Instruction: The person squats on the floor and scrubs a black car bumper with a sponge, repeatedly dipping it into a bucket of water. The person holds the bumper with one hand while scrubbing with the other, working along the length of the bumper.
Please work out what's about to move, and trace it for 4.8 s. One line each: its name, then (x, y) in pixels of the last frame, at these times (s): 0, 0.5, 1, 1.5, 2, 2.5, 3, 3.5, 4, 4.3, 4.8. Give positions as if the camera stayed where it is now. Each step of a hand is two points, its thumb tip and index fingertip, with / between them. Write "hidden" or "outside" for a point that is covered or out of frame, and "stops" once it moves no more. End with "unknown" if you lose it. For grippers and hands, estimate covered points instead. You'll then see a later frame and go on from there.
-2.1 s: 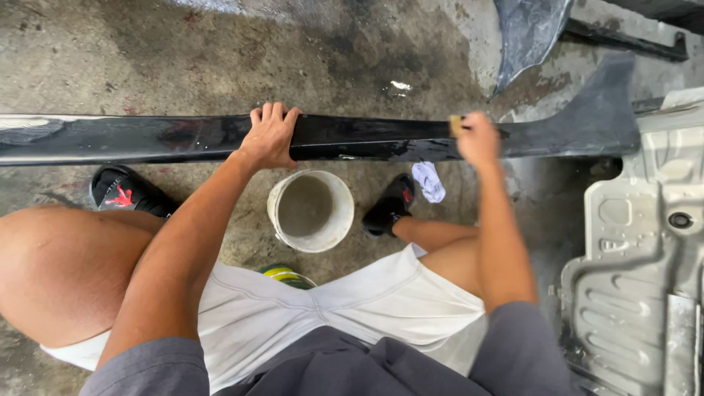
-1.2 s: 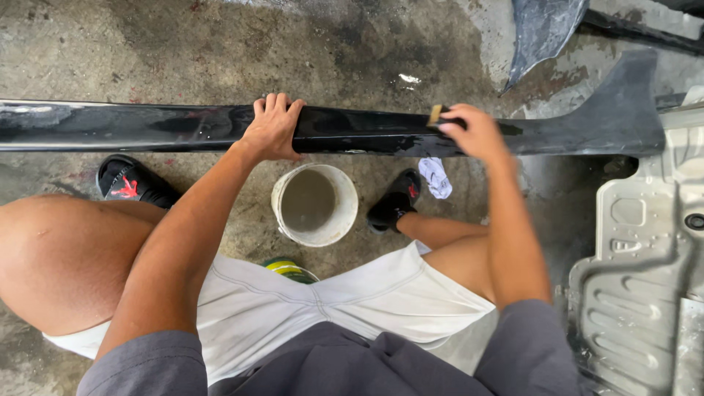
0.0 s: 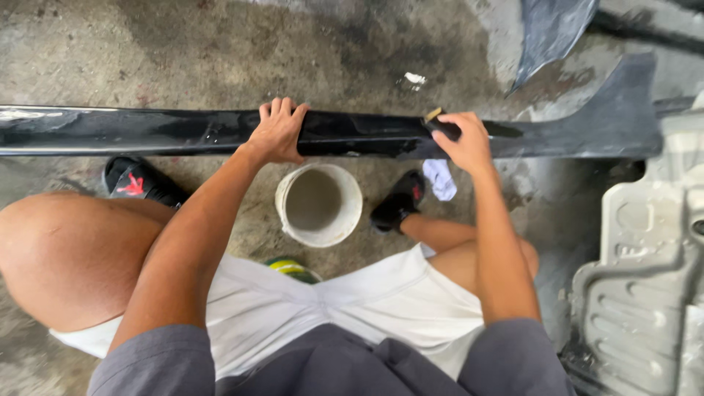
long black car bumper panel: (321, 134) (317, 131) (314, 126) (312, 127) (313, 126) (310, 128) (306, 128) (304, 128) (309, 128) (314, 127) (315, 136)
black and yellow sanding sponge: (441, 125) (460, 124) (470, 138) (472, 136) (469, 137) (468, 140) (489, 139) (489, 141) (471, 133) (476, 117) (449, 124)
left hand: (303, 159)/(304, 104) (302, 163)/(300, 103) (294, 155)/(297, 101) (292, 156)/(297, 101) (292, 153)/(297, 102) (287, 154)/(294, 103) (284, 153)/(291, 103) (282, 152)/(290, 102) (287, 153)/(294, 102) (295, 154)/(299, 101) (298, 163)/(298, 110)
right hand: (427, 137)/(432, 113) (459, 145)/(465, 108) (476, 156)/(491, 121) (480, 153)/(489, 121) (472, 153)/(484, 125) (450, 160)/(486, 126) (511, 144)/(501, 118) (519, 142)/(505, 118) (500, 127)/(473, 100) (454, 111)/(471, 105) (434, 124)/(441, 119)

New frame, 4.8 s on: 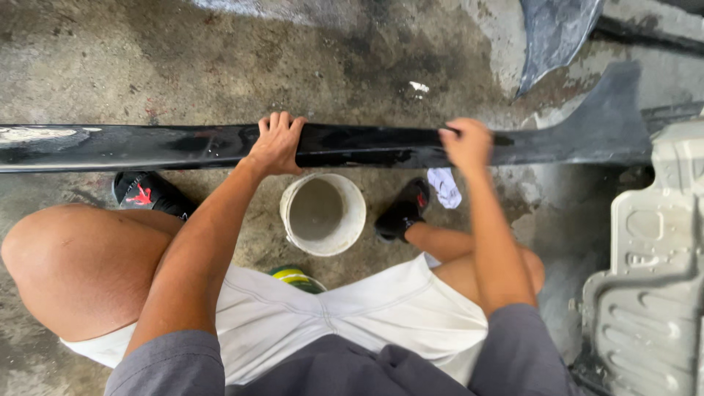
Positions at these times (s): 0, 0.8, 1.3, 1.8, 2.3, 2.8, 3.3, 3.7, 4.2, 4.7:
long black car bumper panel: (319, 145) (317, 144) (315, 142) (319, 144) (309, 146) (301, 144) (299, 172) (299, 173) (305, 182) (305, 178)
black and yellow sanding sponge: (452, 133) (321, 203) (321, 164) (452, 136) (498, 157) (429, 181) (369, 202) (344, 212) (306, 225) (342, 170)
left hand: (301, 172)/(302, 120) (300, 170)/(306, 117) (298, 170)/(302, 121) (306, 170)/(309, 115) (286, 170)/(293, 119) (300, 172)/(291, 121) (308, 153)/(283, 153) (299, 150)/(283, 153) (297, 155)/(288, 158) (295, 151)/(289, 157)
right hand: (437, 133)/(444, 128) (308, 207)/(317, 198) (320, 180)/(323, 169) (433, 128)/(443, 129) (484, 148)/(492, 149) (413, 147)/(412, 134) (403, 196)/(394, 185) (341, 206)/(351, 205) (291, 222)/(303, 204) (355, 186)/(353, 170)

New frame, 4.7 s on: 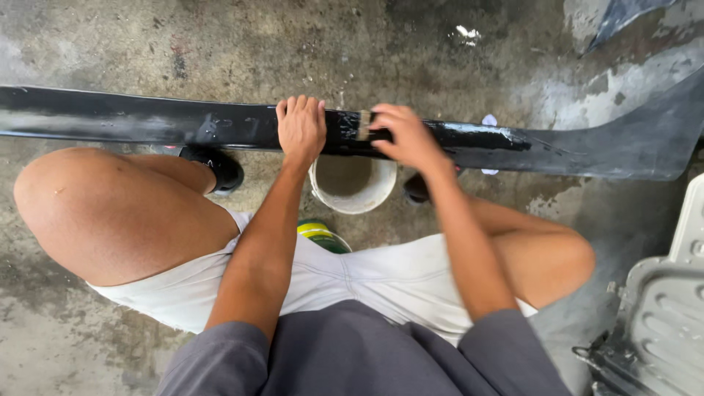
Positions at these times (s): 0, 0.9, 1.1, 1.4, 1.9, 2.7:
black and yellow sanding sponge: (373, 125) (445, 127) (346, 127) (487, 142) (454, 129) (422, 133)
right hand: (386, 144)/(385, 126) (443, 144)/(447, 129) (364, 146)/(362, 131) (476, 152)/(478, 135) (453, 146)/(453, 129) (422, 152)/(423, 137)

